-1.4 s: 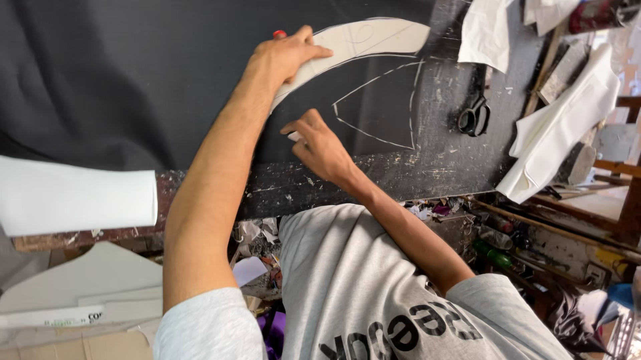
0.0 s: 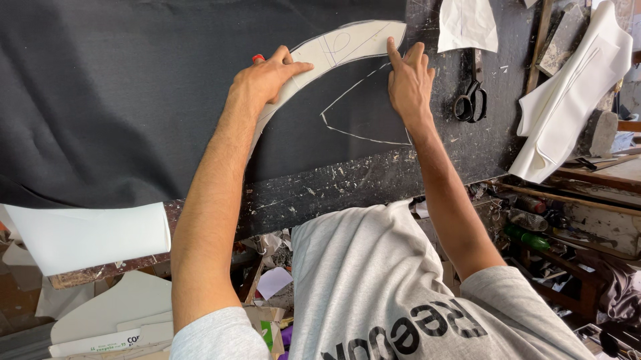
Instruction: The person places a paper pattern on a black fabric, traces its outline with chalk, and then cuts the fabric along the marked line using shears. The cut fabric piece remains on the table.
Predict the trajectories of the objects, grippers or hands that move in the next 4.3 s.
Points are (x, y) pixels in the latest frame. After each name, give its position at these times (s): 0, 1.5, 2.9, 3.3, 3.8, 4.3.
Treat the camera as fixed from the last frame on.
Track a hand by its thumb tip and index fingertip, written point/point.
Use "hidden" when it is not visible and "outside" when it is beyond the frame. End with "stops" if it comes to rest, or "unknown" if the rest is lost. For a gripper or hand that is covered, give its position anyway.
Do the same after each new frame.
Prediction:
curved cream paper pattern: (306, 60) (306, 60) (306, 60) (306, 60) (306, 60) (290, 72)
pale pink tailor's chalk: hidden hidden hidden hidden (302, 182) (313, 86)
left hand: (269, 94)/(310, 67) (264, 90)/(288, 74) (270, 93)/(294, 73) (270, 93)/(293, 74) (247, 123)/(286, 85) (253, 119)/(269, 103)
right hand: (394, 70)/(391, 34) (242, 182)/(241, 176) (218, 183)/(222, 168) (210, 184)/(212, 166) (299, 182)/(302, 173) (300, 100)/(302, 79)

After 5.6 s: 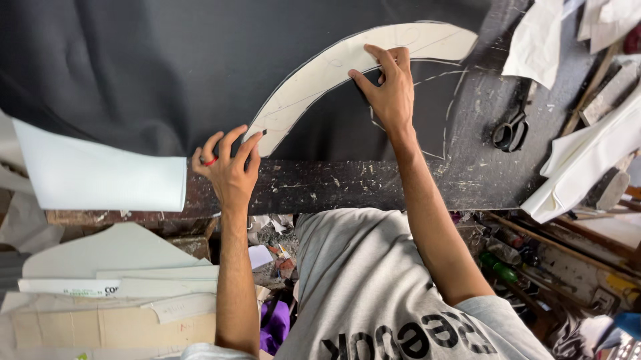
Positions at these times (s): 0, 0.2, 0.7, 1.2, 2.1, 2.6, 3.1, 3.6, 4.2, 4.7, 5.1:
curved cream paper pattern: (335, 64) (347, 58) (369, 50) (369, 55) (353, 59) (367, 51) stops
pale pink tailor's chalk: (383, 76) (421, 61) hidden hidden (466, 69) hidden hidden hidden (475, 72) (463, 68) (470, 61)
left hand: (257, 145)/(259, 137) (256, 145)/(258, 137) (253, 142)/(255, 138) (252, 145)/(253, 138) (256, 144)/(256, 135) (268, 128)/(291, 103) (313, 104)/(325, 78) (403, 58)/(439, 40) (412, 60)/(442, 45) (417, 64)/(439, 47) (411, 66)/(438, 50)
right hand: (352, 75)/(371, 47) (389, 62)/(417, 37) (429, 58)/(458, 42) (450, 60)/(454, 45) (445, 61)/(456, 51) (425, 46)/(447, 56) (407, 51)/(439, 69) (427, 57)/(445, 57) (474, 74)/(482, 67) (466, 64)/(472, 64) (468, 57)/(478, 53)

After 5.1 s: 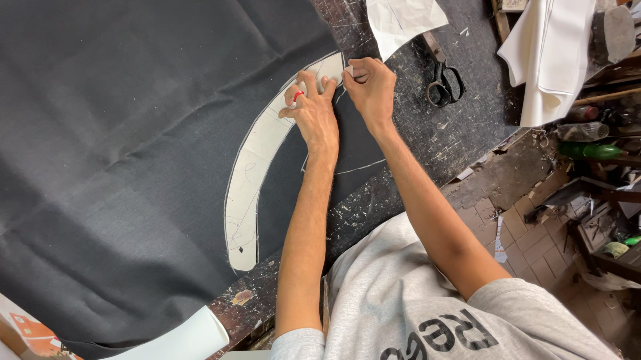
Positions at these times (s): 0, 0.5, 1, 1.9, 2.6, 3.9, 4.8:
curved cream paper pattern: (262, 140) (262, 140) (262, 140) (262, 140) (328, 126) hidden hidden
pale pink tailor's chalk: (349, 72) (343, 45) (337, 48) (369, 46) (489, 75) hidden hidden
black-handled shears: (441, 68) (441, 68) (441, 68) (441, 68) (441, 68) (413, 83) (366, 246)
left hand: (312, 108)/(321, 80) (312, 104)/(320, 82) (315, 109)/(321, 81) (315, 104)/(322, 79) (341, 52)/(343, 39) (380, 216)/(369, 217) (239, 281)/(225, 272)
right hand: (344, 72)/(350, 61) (339, 44)/(342, 31) (337, 46)/(332, 38) (373, 50)/(367, 41) (487, 75)/(488, 63) (415, 85)/(419, 82) (374, 262)/(390, 264)

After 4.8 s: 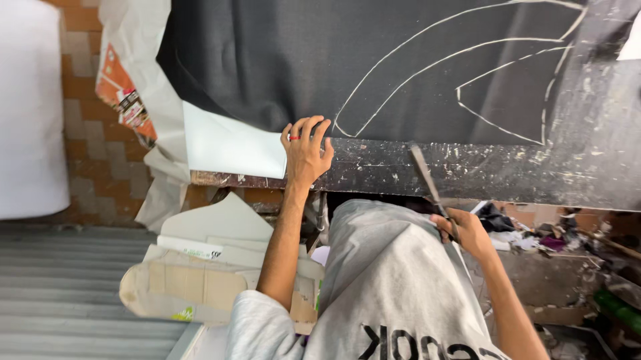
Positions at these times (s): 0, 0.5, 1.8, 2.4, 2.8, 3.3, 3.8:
black-handled shears: (437, 200) (409, 166) (416, 150) (435, 161) (439, 163) stops
black fabric sheet: (351, 50) (351, 50) (351, 50) (430, 12) (394, 45) outside outside
left hand: (328, 139)/(327, 121) (334, 144)/(331, 125) (345, 125)/(348, 121) (343, 124)/(347, 125) (355, 137)/(347, 123) (308, 12)/(308, 1) outside
right hand: (434, 218)/(443, 231) (417, 174)/(438, 191) (442, 143)/(454, 167) (448, 176)/(471, 176) (459, 186)/(466, 163) outside outside

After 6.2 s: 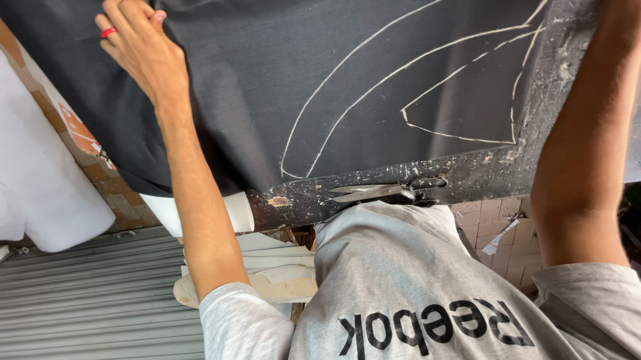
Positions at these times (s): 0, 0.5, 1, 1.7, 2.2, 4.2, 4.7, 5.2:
black fabric sheet: (270, 60) (272, 72) (274, 85) (295, 120) (261, 83) outside (282, 39) (272, 80)
left hand: (154, 7)/(148, 14) (255, 136)/(249, 128) (293, 174)/(291, 166) (294, 165)/(291, 162) (278, 169)/(276, 165) outside (237, 81)/(228, 59) (282, 118)/(264, 89)

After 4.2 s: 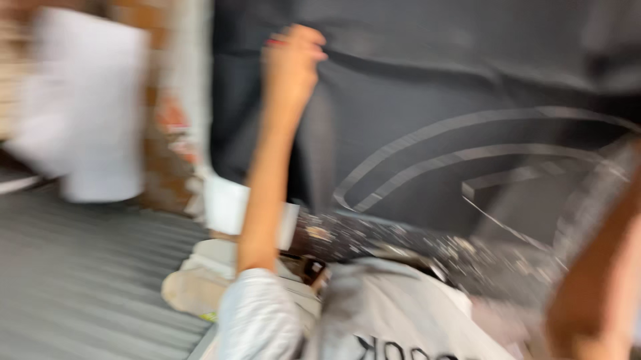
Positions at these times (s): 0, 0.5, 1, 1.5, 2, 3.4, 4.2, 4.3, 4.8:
black-handled shears: (406, 260) (406, 260) (406, 260) (406, 260) (406, 260) (427, 265) (405, 264) (407, 261) (412, 264)
black fabric sheet: (421, 85) (394, 122) (377, 151) (358, 185) (352, 235) stops
left hand: (308, 48)/(315, 43) (338, 135)/(340, 118) (355, 174)/(352, 148) (350, 189)/(352, 166) (341, 197)/(338, 175) (343, 221)/(337, 217) (349, 220)/(344, 206) (351, 219)/(345, 206) (356, 216)/(358, 214)

